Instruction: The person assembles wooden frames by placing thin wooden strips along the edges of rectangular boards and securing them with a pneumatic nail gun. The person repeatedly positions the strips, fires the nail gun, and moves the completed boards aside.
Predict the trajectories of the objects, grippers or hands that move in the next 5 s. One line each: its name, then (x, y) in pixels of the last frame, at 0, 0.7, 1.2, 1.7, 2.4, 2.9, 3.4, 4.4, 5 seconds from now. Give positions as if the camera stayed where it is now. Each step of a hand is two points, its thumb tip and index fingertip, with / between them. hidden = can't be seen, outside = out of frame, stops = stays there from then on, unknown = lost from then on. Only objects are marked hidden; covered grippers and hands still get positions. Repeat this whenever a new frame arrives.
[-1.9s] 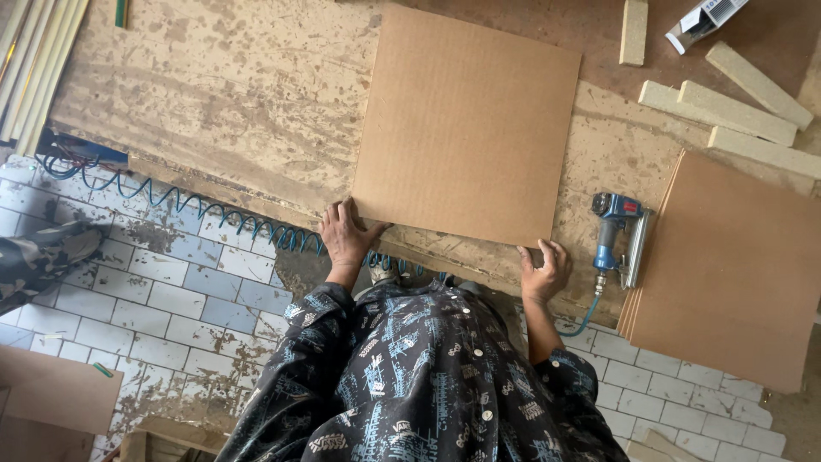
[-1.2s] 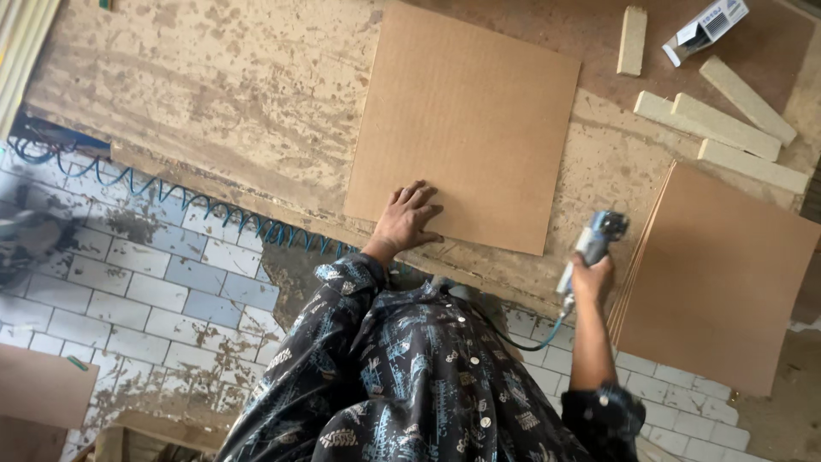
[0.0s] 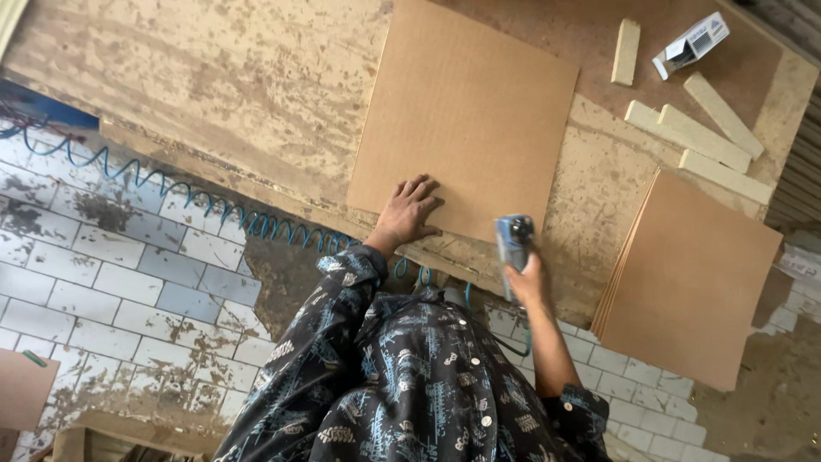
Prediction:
brown square board: (464, 122) (451, 100) (481, 144) (494, 77) (506, 75) (513, 79) (514, 65) (490, 69) (483, 76)
blue pneumatic nail gun: (514, 249) (633, 223) stops
pale wooden strip: (706, 137) (706, 137) (706, 137) (706, 137) (623, 185) (451, 208) (459, 196) (445, 191) (445, 195)
left hand: (436, 231)/(441, 198) (443, 233)/(441, 230) (393, 225)/(391, 221) (400, 78)/(388, 57) (415, 143)/(404, 125) (416, 204)/(403, 184) (418, 196)/(410, 157) (382, 189)/(359, 133) (383, 177)/(357, 141)
right hand: (507, 261)/(522, 245) (504, 212)/(542, 198) (586, 194)/(578, 189) (672, 197)/(689, 186) (654, 169)/(651, 156) (502, 236)/(510, 207) (515, 231)/(534, 214) (515, 224)/(543, 204) (511, 226)/(537, 212)

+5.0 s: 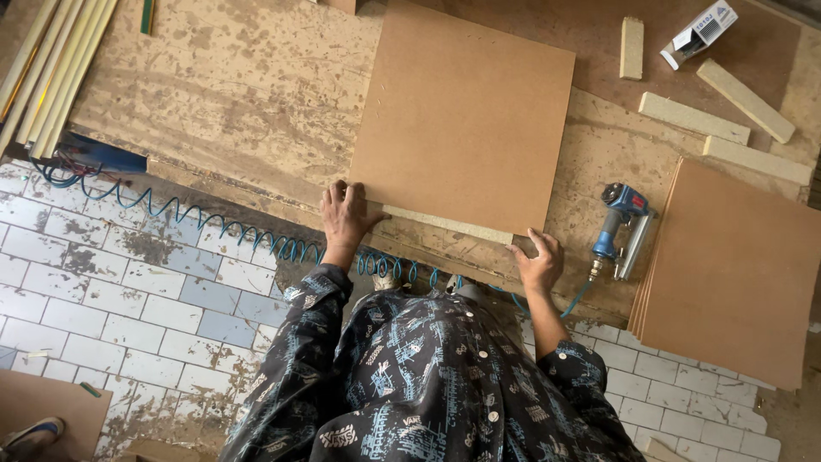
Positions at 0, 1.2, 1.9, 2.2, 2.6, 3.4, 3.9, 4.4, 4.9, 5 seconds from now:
brown square board: (463, 118) (478, 122) (474, 123) (467, 123) (463, 129) (461, 134) (465, 140) (471, 131) (515, 145) (500, 134)
blue pneumatic nail gun: (622, 225) (622, 225) (622, 225) (618, 224) (517, 253) (497, 247) (603, 231) (635, 229) stops
left hand: (385, 217)/(358, 189) (389, 211)/(368, 191) (389, 210)/(362, 184) (439, 233)/(441, 188) (437, 236)/(446, 196) (439, 239)/(446, 197) (441, 238)/(448, 197) (459, 232)/(462, 230) (429, 198)/(425, 191) (407, 158)/(401, 155)
right hand: (508, 247)/(531, 231) (519, 240)/(540, 237) (560, 242)/(584, 236) (592, 238)/(627, 229) (507, 265)/(511, 261) (492, 263)/(497, 263) (585, 250)/(614, 239) (506, 223)/(519, 213) (646, 200)/(637, 199) (673, 192)/(669, 188)

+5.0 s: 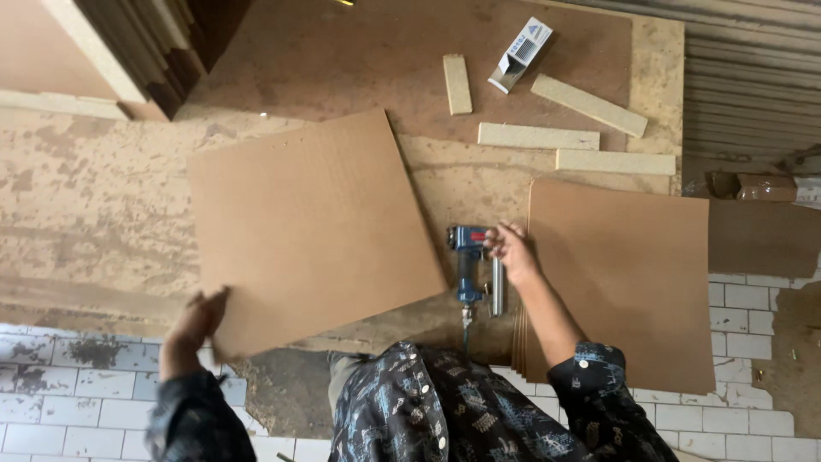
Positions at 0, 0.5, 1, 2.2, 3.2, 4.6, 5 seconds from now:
brown square board: (314, 231) (297, 214) (332, 186) (267, 218) (262, 224) stops
pale wooden strip with purple marks: (539, 137) (524, 151) (475, 232) (374, 300) (345, 288) (333, 296) (334, 297)
left hand: (224, 289)/(225, 284) (207, 257)/(174, 244) (297, 274)/(275, 254) (261, 367)/(269, 333) (216, 324)/(200, 303) (208, 326)/(193, 314) (207, 329)/(193, 317)
right hand: (501, 225)/(500, 221) (514, 155)/(515, 125) (505, 215)/(460, 209) (343, 329)/(334, 328) (370, 325)/(381, 297) (360, 318)/(375, 294) (360, 319)/(377, 297)

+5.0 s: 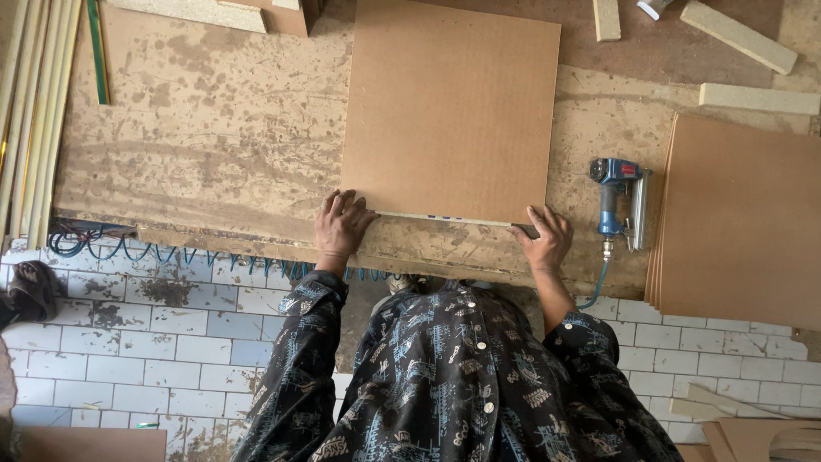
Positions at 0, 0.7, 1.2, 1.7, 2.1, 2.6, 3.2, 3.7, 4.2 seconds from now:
brown square board: (452, 112) (448, 116) (449, 116) (449, 118) (447, 117) (445, 133) (440, 135) (438, 137) (457, 160)
blue pneumatic nail gun: (617, 196) (617, 196) (617, 196) (617, 196) (617, 196) (614, 207) (459, 228) (489, 228) (584, 217)
left hand: (375, 215)/(362, 202) (376, 214)/(363, 206) (378, 214)/(365, 206) (382, 213)/(371, 202) (446, 221)/(433, 208) (435, 237)/(429, 198) (438, 235)/(432, 197) (438, 236)/(432, 197) (448, 253)/(443, 214)
right hand: (510, 230)/(532, 209) (510, 229)/(531, 211) (513, 226)/(532, 209) (511, 225)/(532, 207) (520, 226)/(539, 209) (587, 225)/(625, 206) (459, 248)/(466, 235) (487, 247)/(491, 237) (577, 240)/(594, 225)

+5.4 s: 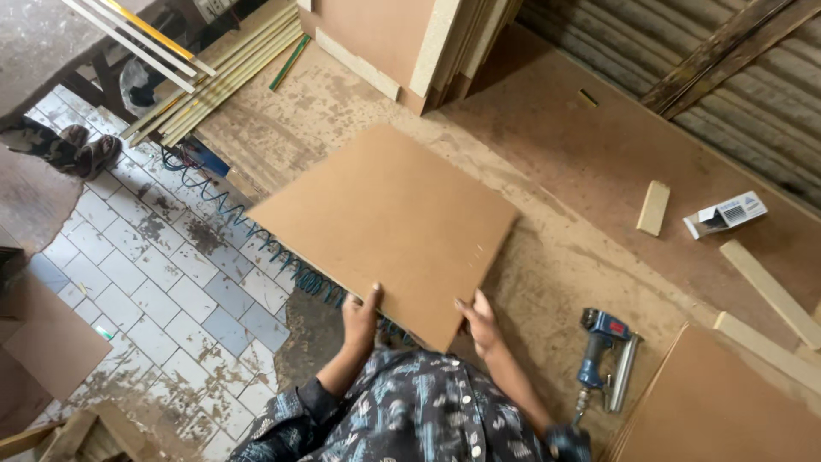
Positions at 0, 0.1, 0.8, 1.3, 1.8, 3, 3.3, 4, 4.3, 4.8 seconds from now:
brown square board: (391, 231) (349, 213) outside (434, 18) stops
pale wooden strip with purple marks: hidden hidden (441, 76) (477, 13) hidden hidden hidden hidden hidden hidden
pale wooden strip: (770, 353) (770, 353) (770, 353) (770, 353) (770, 353) (770, 353) (750, 371) (623, 326) (478, 311) (434, 285)
brown square board: (725, 411) (725, 411) (725, 411) (725, 411) (703, 450) (534, 222) (499, 215) (480, 194) (472, 199) (472, 199)
left hand: (375, 286)/(378, 288) (334, 264)/(339, 268) outside (458, 226)/(466, 202) (461, 284)/(471, 261) (498, 264)/(493, 257) (457, 256)/(455, 251) (458, 252)/(455, 260) (418, 255)/(421, 258) (363, 235)/(353, 212)
right hand: (457, 300)/(459, 283) (422, 278)/(420, 267) (458, 323)/(460, 318) outside outside (599, 337)/(608, 310) (700, 375)/(723, 350) (571, 343)/(575, 331) (442, 326)/(445, 316) (458, 315)/(487, 299)

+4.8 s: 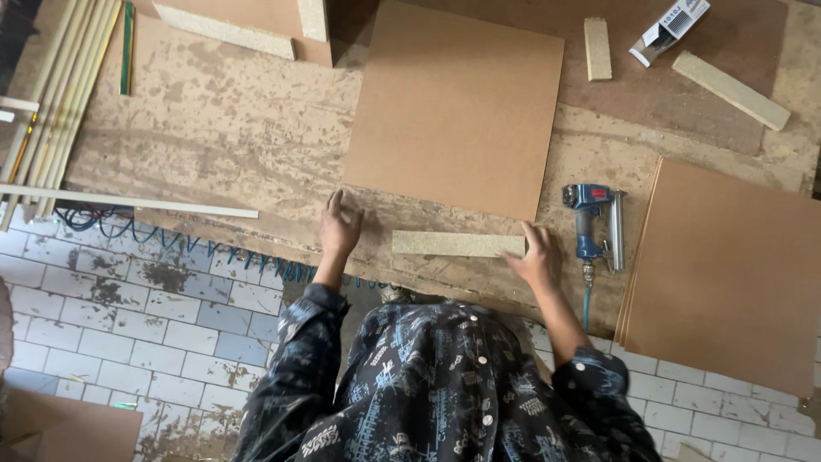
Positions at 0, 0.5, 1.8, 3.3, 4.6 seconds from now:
blue pneumatic nail gun: (593, 222) (593, 222) (593, 222) (593, 222) (478, 255)
pale wooden strip: (458, 244) (445, 227) (458, 229) hidden hidden
brown square board: (455, 112) (457, 118) (461, 137) (460, 143) (455, 157)
left hand: (360, 213)/(338, 193) (357, 184)/(342, 178) (396, 231)/(372, 211) (400, 236)/(376, 220) (439, 253)/(443, 214)
right hand: (493, 252)/(517, 224) (492, 243)/(515, 220) (519, 243)/(541, 226) (533, 246)/(563, 233) (470, 271)/(478, 262)

